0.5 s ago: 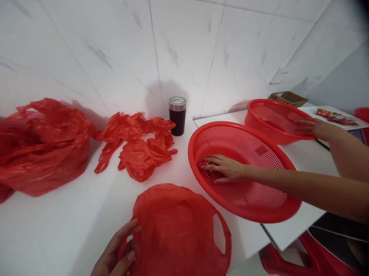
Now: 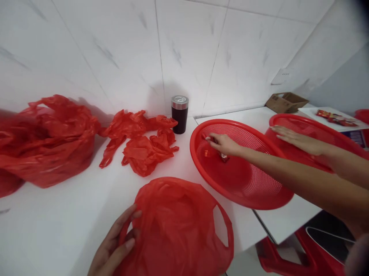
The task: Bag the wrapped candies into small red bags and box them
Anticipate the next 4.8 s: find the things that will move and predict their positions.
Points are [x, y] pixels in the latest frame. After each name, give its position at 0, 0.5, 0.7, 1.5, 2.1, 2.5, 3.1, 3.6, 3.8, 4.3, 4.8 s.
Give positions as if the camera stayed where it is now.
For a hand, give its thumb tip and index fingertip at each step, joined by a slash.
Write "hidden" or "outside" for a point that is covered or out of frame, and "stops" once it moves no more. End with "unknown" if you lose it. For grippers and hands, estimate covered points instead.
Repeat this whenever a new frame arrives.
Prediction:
small red plastic bag: [178, 228] [174, 232] [172, 235] [172, 233] [168, 241] [119, 233] [73, 255] [95, 242] [126, 218] [135, 230] [142, 227]
red plastic colander: [242, 163] [238, 164] [238, 164] [234, 143] [284, 124] stops
handful of wrapped candies: [210, 140] [170, 215] [172, 213] [172, 213] [172, 213] hidden hidden hidden hidden hidden hidden
pair of orange and dark wrapped candies: [216, 155] [216, 155] [216, 155] [210, 132] [162, 225] hidden hidden hidden hidden hidden hidden
left hand: [136, 230]/[132, 206] [144, 226]/[134, 198] [136, 233]/[127, 205] [126, 240]/[116, 214] [121, 255]/[118, 228] unknown
right hand: [208, 141]/[208, 143] [165, 215]/[157, 203] [202, 152]/[199, 142] [203, 129]/[204, 131] [217, 226]/[211, 200] [240, 152]/[237, 154] unknown

